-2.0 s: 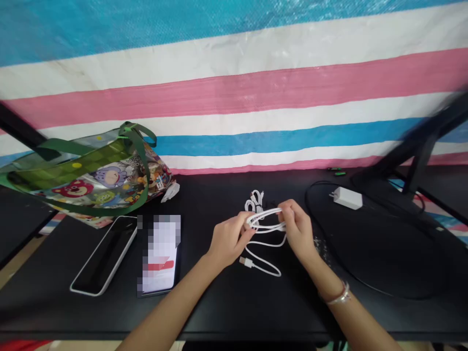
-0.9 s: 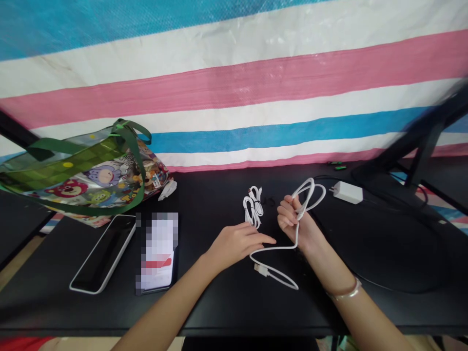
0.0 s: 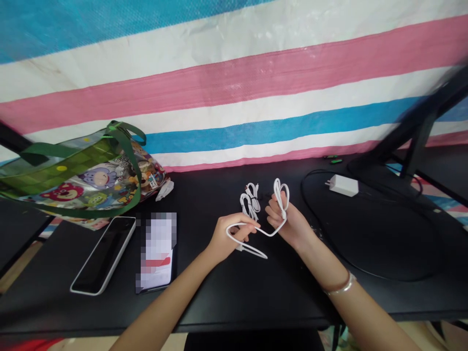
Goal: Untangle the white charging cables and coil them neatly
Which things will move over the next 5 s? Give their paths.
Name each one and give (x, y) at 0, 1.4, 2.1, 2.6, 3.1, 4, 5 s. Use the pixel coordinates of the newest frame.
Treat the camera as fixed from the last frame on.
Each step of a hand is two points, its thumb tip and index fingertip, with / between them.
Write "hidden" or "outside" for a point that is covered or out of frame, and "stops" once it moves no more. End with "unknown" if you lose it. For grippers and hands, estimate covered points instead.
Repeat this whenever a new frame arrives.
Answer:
white USB charging cable: (273, 232) (251, 216) (248, 223) (248, 232) (247, 233) (250, 227) (243, 214)
left hand: (258, 223)/(259, 231) (237, 210)/(243, 216) (238, 212)/(241, 223) (239, 214)/(241, 229) (245, 221)/(245, 223) (241, 216)/(241, 224) (232, 205)/(238, 215)
right hand: (276, 187)/(278, 206) (263, 198)/(265, 210) (257, 205)/(259, 214) (250, 212)/(247, 219) (251, 214)/(244, 221) (254, 208)/(243, 212) (259, 207)/(252, 210)

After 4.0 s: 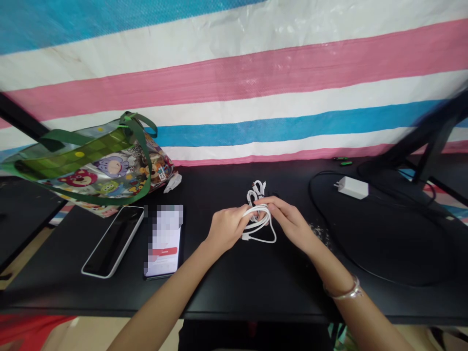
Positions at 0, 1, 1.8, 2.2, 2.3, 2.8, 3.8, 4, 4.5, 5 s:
white USB charging cable: (258, 221) (252, 208) (246, 206) (241, 207) (240, 207) (251, 216) (249, 211) (249, 211) (243, 210) (244, 209)
left hand: (249, 211)/(248, 219) (242, 198)/(246, 209) (243, 196)/(253, 207) (237, 191)/(249, 195) (237, 192)/(250, 194) (254, 205)/(255, 199) (256, 207)/(261, 208) (255, 207)/(260, 209) (248, 200)/(259, 212) (245, 200)/(254, 207)
right hand: (264, 203)/(251, 206) (269, 201)/(261, 205) (271, 201)/(254, 206) (262, 208)/(249, 210) (259, 213)/(246, 212) (248, 230)/(247, 232) (245, 228)/(247, 232) (245, 228)/(247, 231) (248, 221)/(249, 228) (252, 220)/(255, 219)

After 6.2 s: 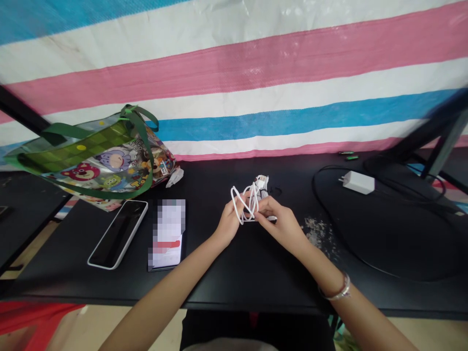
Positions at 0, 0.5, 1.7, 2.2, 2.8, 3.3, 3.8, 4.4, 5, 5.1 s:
white USB charging cable: (247, 204) (251, 204) (257, 202) (260, 198) (260, 199) (267, 196) (272, 196) (283, 189) (295, 183) (294, 184)
left hand: (251, 193)/(257, 195) (256, 196)/(259, 197) (254, 196)/(257, 198) (249, 197)/(255, 198) (252, 199)/(255, 200) (249, 197)/(256, 204) (248, 194)/(255, 196) (233, 185)/(239, 191) (213, 175)/(220, 184) (212, 177)/(218, 185)
right hand: (254, 213)/(257, 215) (253, 218)/(249, 222) (260, 205)/(260, 207) (266, 199)/(268, 201) (265, 199)/(268, 201) (276, 192)/(276, 196) (281, 188)/(282, 191) (306, 178)/(305, 185) (341, 171)/(329, 185) (336, 172)/(327, 185)

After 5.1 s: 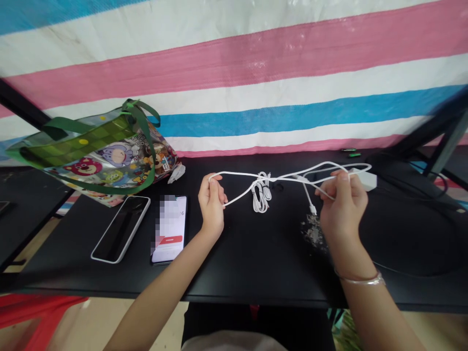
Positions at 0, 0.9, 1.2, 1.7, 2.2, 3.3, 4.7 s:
white USB charging cable: (298, 178) (281, 195) (273, 203) (265, 215) (273, 215) (276, 211) (259, 240)
left hand: (215, 171)/(221, 181) (247, 189)/(253, 204) (260, 202)/(264, 197) (263, 208)/(261, 201) (265, 200)/(274, 210) (241, 229)/(242, 240) (249, 196)/(252, 199)
right hand: (341, 166)/(331, 180) (310, 175)/(300, 189) (296, 185)/(284, 196) (277, 199)/(271, 208) (301, 181)/(290, 197) (343, 173)/(332, 188) (276, 190)/(267, 198)

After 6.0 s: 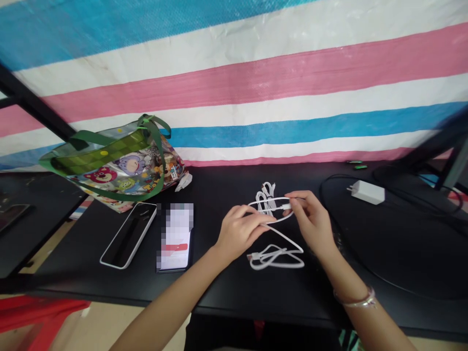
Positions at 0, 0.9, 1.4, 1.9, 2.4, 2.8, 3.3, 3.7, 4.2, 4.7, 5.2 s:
white USB charging cable: (276, 232) (267, 230) (266, 233) (271, 228) (272, 227) (291, 214) (291, 214) (294, 212) (274, 214) (267, 221) (263, 227)
left hand: (269, 222)/(273, 221) (248, 214)/(267, 204) (246, 217)/(266, 207) (255, 213)/(271, 211) (261, 215)/(264, 219) (272, 235)/(276, 246) (264, 230)/(278, 244) (264, 228)/(271, 235) (250, 207)/(260, 209) (251, 205)/(262, 204) (256, 209)/(261, 212)
right hand: (287, 197)/(284, 198) (275, 206)/(270, 207) (269, 210)/(266, 210) (277, 205)/(272, 205) (277, 205)/(272, 208) (316, 187)/(309, 190) (317, 188)/(308, 191) (328, 187)/(319, 191) (307, 193)/(301, 195) (279, 203)/(274, 208) (270, 210)/(265, 213)

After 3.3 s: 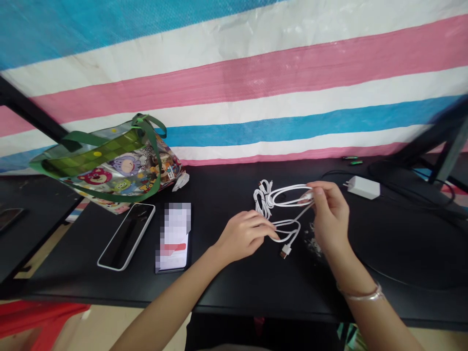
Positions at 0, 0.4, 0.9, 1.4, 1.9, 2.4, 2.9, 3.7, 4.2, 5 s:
white USB charging cable: (288, 211) (291, 209) (271, 212) (264, 219) (260, 225) (260, 226) (259, 227) (258, 228) (265, 218) (268, 215)
left hand: (261, 228)/(276, 241) (261, 226)/(269, 232) (246, 206)/(257, 206) (247, 203)/(259, 202) (253, 207)/(258, 210) (255, 210)/(261, 212) (257, 213)/(257, 213) (257, 212)/(256, 214) (253, 211)/(256, 206) (247, 214)/(259, 208)
right hand: (312, 184)/(304, 188) (323, 184)/(315, 187) (303, 190)/(297, 192) (276, 201)/(270, 205) (267, 207)/(262, 211) (269, 209)/(263, 213) (264, 211)/(259, 209) (262, 212)/(256, 210) (274, 202)/(267, 205) (275, 201)/(269, 200)

